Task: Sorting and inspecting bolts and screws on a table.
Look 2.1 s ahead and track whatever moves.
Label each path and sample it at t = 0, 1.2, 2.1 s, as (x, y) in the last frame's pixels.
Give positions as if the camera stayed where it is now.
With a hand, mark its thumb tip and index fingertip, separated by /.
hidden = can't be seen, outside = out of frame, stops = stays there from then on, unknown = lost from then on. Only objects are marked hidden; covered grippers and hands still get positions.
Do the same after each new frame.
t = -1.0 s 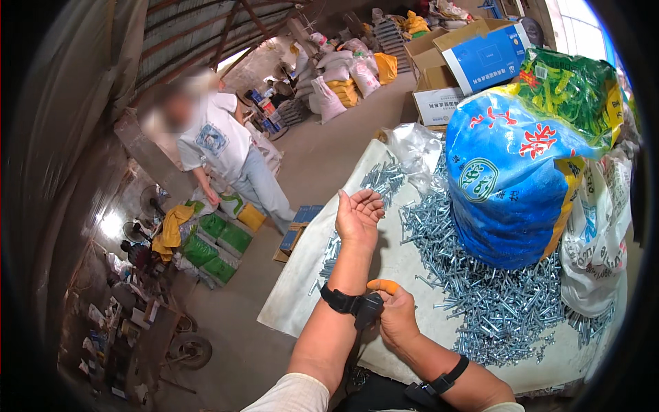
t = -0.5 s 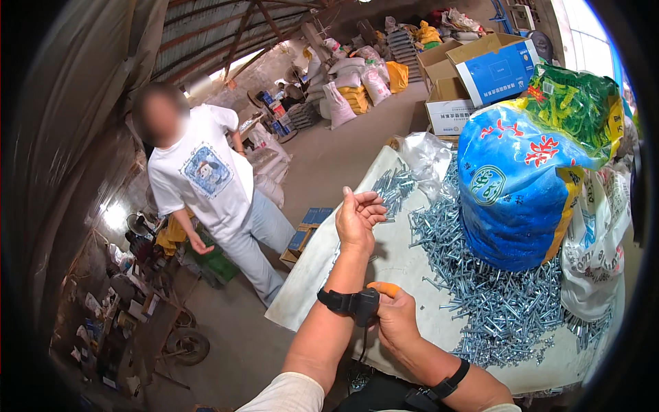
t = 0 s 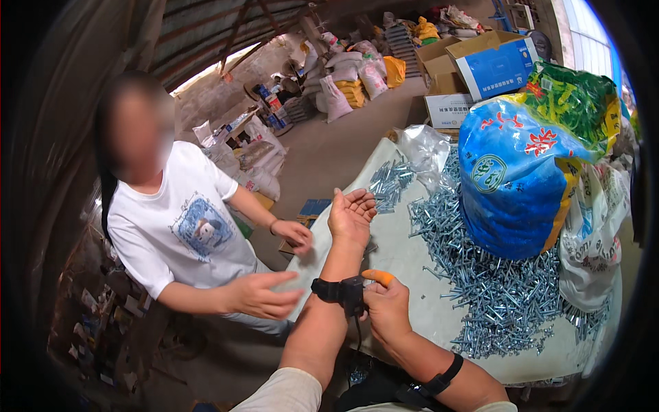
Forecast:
left hand: (334, 189)/(362, 192) (320, 260)/(328, 256) (321, 240)/(334, 232)
right hand: (360, 290)/(364, 275) (371, 285)/(369, 270) (400, 281)/(399, 273)

